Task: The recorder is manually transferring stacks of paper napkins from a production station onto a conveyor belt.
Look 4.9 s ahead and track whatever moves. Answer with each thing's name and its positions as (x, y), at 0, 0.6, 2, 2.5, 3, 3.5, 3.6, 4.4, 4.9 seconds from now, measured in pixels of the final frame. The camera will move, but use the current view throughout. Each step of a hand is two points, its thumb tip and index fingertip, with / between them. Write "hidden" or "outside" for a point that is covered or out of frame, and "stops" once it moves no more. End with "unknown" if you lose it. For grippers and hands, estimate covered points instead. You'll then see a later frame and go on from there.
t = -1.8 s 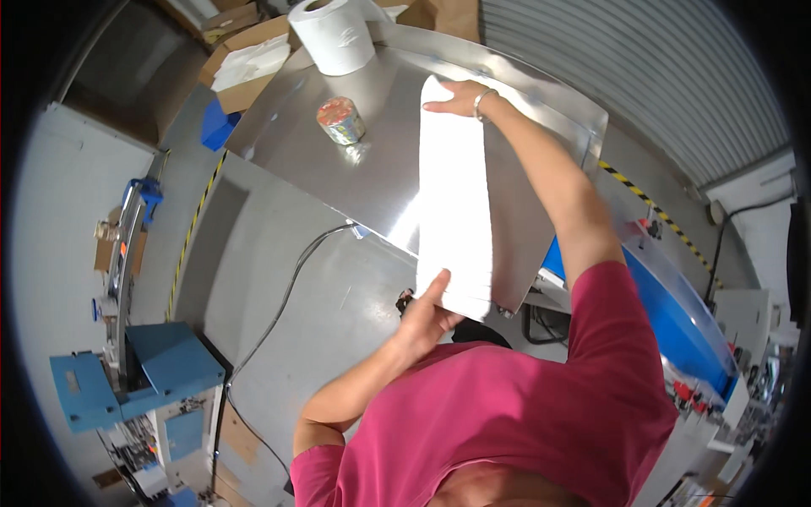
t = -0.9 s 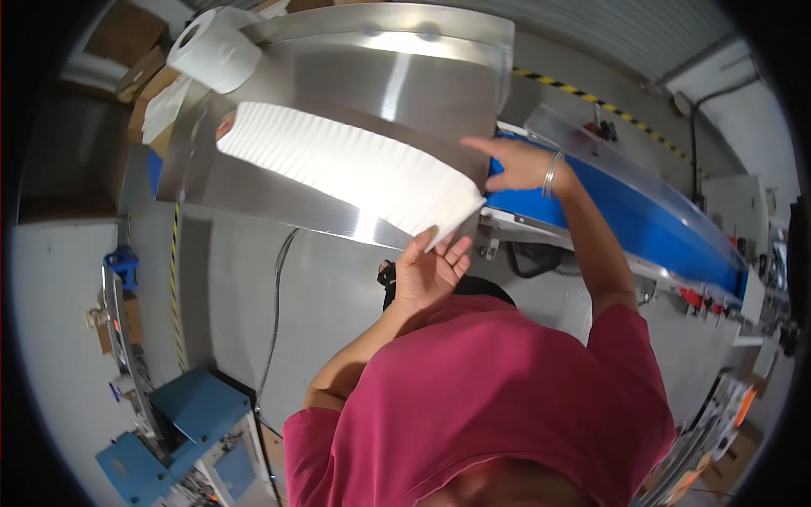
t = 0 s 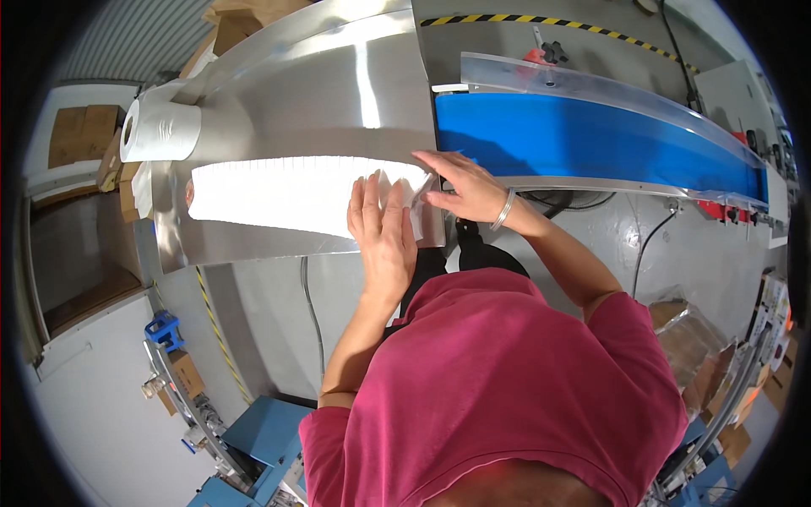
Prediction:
long stack of white napkins: (308, 194) (301, 192) (294, 194) (291, 191) (291, 192) (291, 191) (290, 191) (286, 191) (279, 193)
small white napkin bundle: (418, 193) (446, 166) (761, 207) (761, 207) (761, 207) hidden hidden hidden hidden
small white napkin bundle: hidden hidden hidden (395, 195) (396, 195) (393, 193) (394, 193) (572, 129) (654, 142)
left hand: (401, 213)/(399, 185) (393, 208)/(382, 189) (373, 203)/(380, 184) (374, 206)/(377, 184) (376, 208)/(384, 189) (376, 207)/(383, 187) (376, 207)/(385, 188) (366, 201)/(366, 181) (357, 194)/(353, 177)
right hand: (430, 196)/(416, 154) (455, 157)/(464, 150) (484, 152)/(482, 121) (409, 192)/(394, 158) (408, 195)/(393, 163) (406, 193)/(400, 163) (407, 194)/(399, 164) (526, 116)/(541, 95) (473, 132)/(482, 132)

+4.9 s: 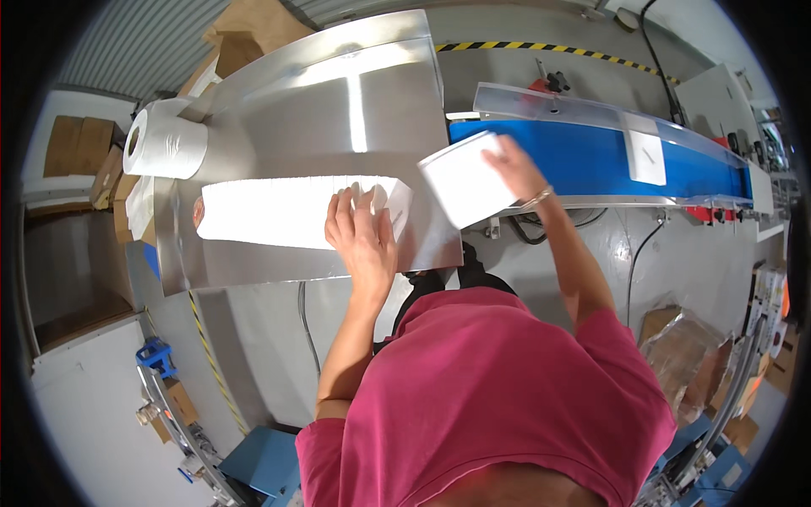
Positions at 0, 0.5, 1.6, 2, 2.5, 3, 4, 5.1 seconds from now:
long stack of white napkins: (302, 212) (294, 210) (287, 209) (287, 211) (289, 209) (285, 210) stops
small white napkin bundle: (466, 180) (716, 176) (716, 176) (716, 176) (716, 176) hidden hidden hidden
small white napkin bundle: hidden (405, 207) (716, 177) (716, 177) (716, 177) (716, 177) hidden hidden
small white napkin bundle: hidden hidden (390, 202) (492, 159) (599, 153) (599, 153) (599, 153) hidden
small white napkin bundle: hidden hidden hidden hidden hidden (333, 213) (724, 178) (724, 178)
left hand: (380, 215)/(378, 198) (381, 218)/(386, 201) (375, 218)/(375, 201) (358, 212)/(352, 196) (359, 216)/(357, 195) (359, 217)/(358, 197) (351, 213)/(348, 195) (338, 213)/(332, 194)
right hand: (484, 156)/(492, 157) (426, 201)/(412, 171) (403, 204)/(387, 178) (511, 140)/(519, 142) (421, 178)/(413, 150) (386, 193)/(373, 169) (470, 152)/(473, 125) (533, 138)/(549, 126)

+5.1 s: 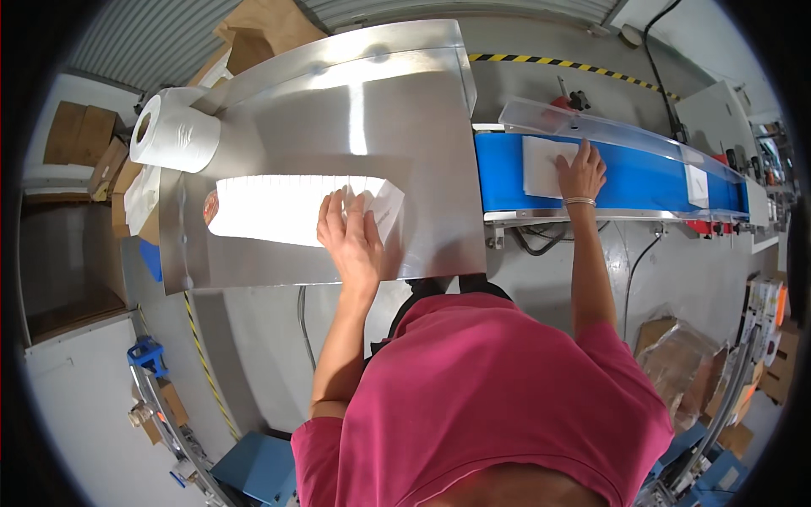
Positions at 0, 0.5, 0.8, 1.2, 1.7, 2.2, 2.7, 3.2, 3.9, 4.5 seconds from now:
long stack of white napkins: (305, 209) (296, 207) (298, 206) (297, 208) (291, 206) (283, 206) (294, 204) (286, 206) (282, 205) (276, 205)
small white napkin bundle: (551, 167) (649, 180) (649, 180) (649, 180) (649, 180) (649, 180) hidden hidden hidden hidden
small white napkin bundle: hidden (395, 208) (488, 171) (720, 194) (720, 194) (720, 194) (720, 194) (720, 194) hidden hidden
small white napkin bundle: hidden hidden hidden hidden (460, 175) (679, 182) stops
small white napkin bundle: hidden hidden hidden hidden hidden (337, 211) (505, 168) (647, 173) stops
small white napkin bundle: hidden hidden hidden hidden hidden hidden hidden (337, 213) (486, 166) (643, 167)
left hand: (365, 216)/(362, 196) (370, 218)/(365, 201) (356, 216)/(351, 198) (360, 219)/(362, 201) (346, 211)/(342, 194) (349, 220)/(352, 201) (326, 214)/(322, 195) (336, 217)/(338, 200) (326, 210)/(320, 193) (327, 217)/(327, 198)
right hand: (550, 153)/(565, 141) (406, 207)/(393, 185) (506, 156)/(514, 157) (423, 195)/(413, 162) (501, 156)/(507, 155) (387, 205)/(375, 179) (509, 155)/(520, 151) (390, 200)/(378, 172) (522, 153)/(526, 150) (366, 191)/(361, 170)

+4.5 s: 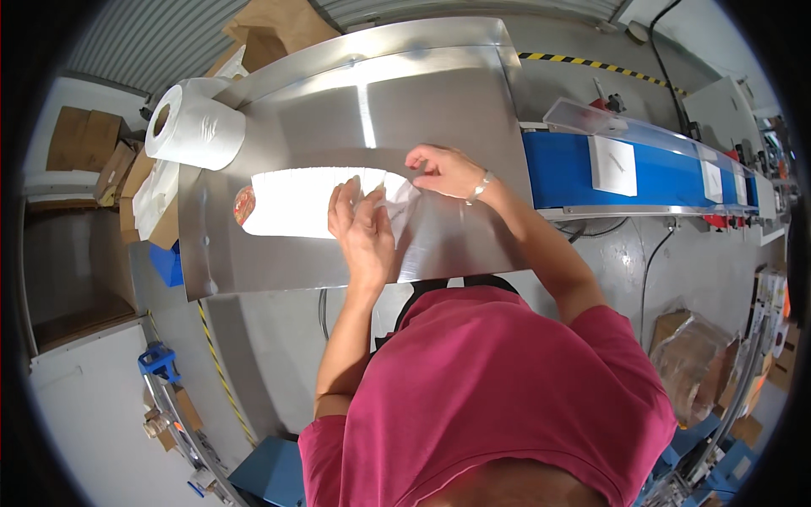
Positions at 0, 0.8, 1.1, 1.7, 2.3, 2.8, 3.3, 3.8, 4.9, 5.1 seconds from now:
long stack of white napkins: (323, 202) (324, 202) (321, 203) (313, 203) (305, 202) (311, 203) (302, 202) stops
small white napkin bundle: (400, 199) (552, 158) (715, 164) (715, 164) (715, 164) (715, 164) (715, 164) hidden hidden hidden
small white napkin bundle: hidden hidden hidden (497, 164) (679, 157) (679, 157) (679, 157) (679, 157) hidden hidden
small white napkin bundle: hidden hidden hidden hidden (378, 158) (530, 162) (701, 144) stops
small white napkin bundle: hidden hidden hidden hidden hidden hidden (353, 187) (501, 166) (676, 161) (676, 161)
small white napkin bundle: hidden hidden hidden hidden hidden hidden hidden hidden (541, 161) (582, 160)
left hand: (379, 214)/(380, 194) (365, 209)/(361, 187) (365, 212)/(365, 192) (351, 210)/(347, 189) (361, 214)/(363, 197) (342, 211)/(338, 190) (354, 214)/(352, 194) (330, 211)/(326, 190) (321, 208)/(314, 187) (323, 208)/(319, 189)
right hand: (416, 187)/(409, 166) (568, 145)/(578, 142) (491, 162)/(493, 133) (502, 155)/(506, 156) (397, 203)/(383, 173) (543, 147)/(555, 149) (393, 196)/(378, 164) (515, 151)/(523, 156) (552, 146)/(566, 146) (541, 138)/(559, 116)

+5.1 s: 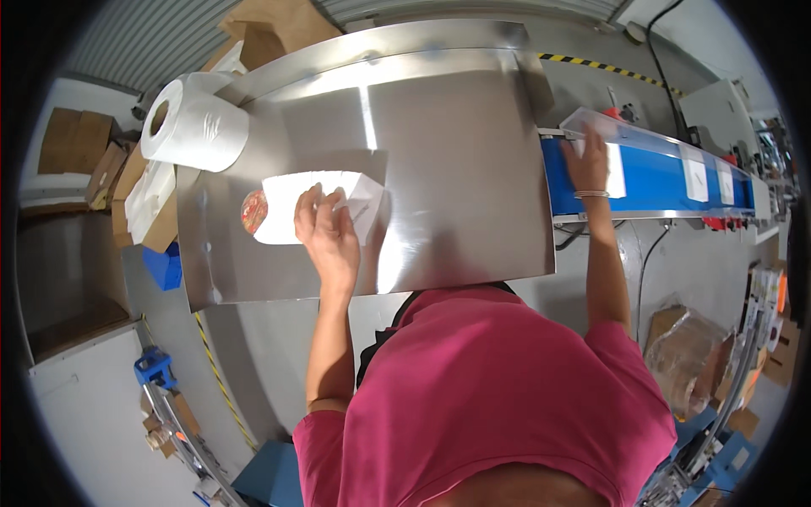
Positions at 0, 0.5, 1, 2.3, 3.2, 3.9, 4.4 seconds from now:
long stack of white napkins: (318, 207) (305, 205) (310, 207) (303, 209) stops
small white napkin bundle: (598, 169) (659, 172) (659, 172) (659, 172) hidden hidden hidden
small white napkin bundle: hidden (373, 199) (572, 164) (734, 184) stops
small white napkin bundle: hidden hidden hidden (339, 205) (585, 165) (619, 165) (619, 165)
small white napkin bundle: hidden hidden hidden hidden hidden (371, 191) (548, 167)
left hand: (341, 214)/(337, 194) (342, 210)/(331, 191) (332, 212)/(326, 191) (323, 218)/(321, 200) (308, 212)/(304, 196) (301, 210)/(288, 192) (298, 212)/(292, 195)
right hand: (557, 144)/(575, 122) (389, 201)/(382, 178) (575, 155)/(598, 147) (455, 167)/(455, 138) (563, 143)/(580, 127) (390, 178)/(389, 166) (564, 147)/(572, 142)

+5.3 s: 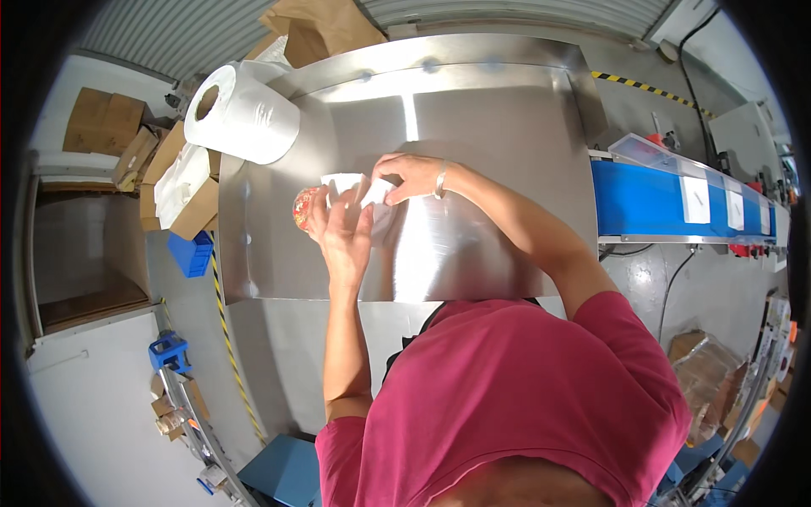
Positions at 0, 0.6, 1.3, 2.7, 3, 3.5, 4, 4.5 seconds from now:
long stack of white napkins: (342, 198) (452, 207) (565, 231) (560, 221) (675, 259) (720, 229) (756, 249) (756, 249)
small white napkin bundle: (376, 198) (676, 204) (788, 261) (788, 261) (788, 261) (788, 261) hidden hidden
small white napkin bundle: hidden hidden hidden (676, 189) (770, 237) stops
left hand: (362, 214)/(348, 192) (427, 214)/(408, 200) (522, 241)/(529, 217) (520, 229)/(515, 210) (596, 224)/(598, 214) (591, 218)/(589, 209) (556, 237)/(555, 236) (563, 245)/(564, 244)
right hand: (393, 205)/(379, 185) (616, 177)/(620, 174) (611, 200)/(617, 183) (680, 180)/(691, 177) (632, 205)/(611, 199) (668, 188)/(665, 189) (671, 247)/(674, 249) (505, 292)/(505, 295)

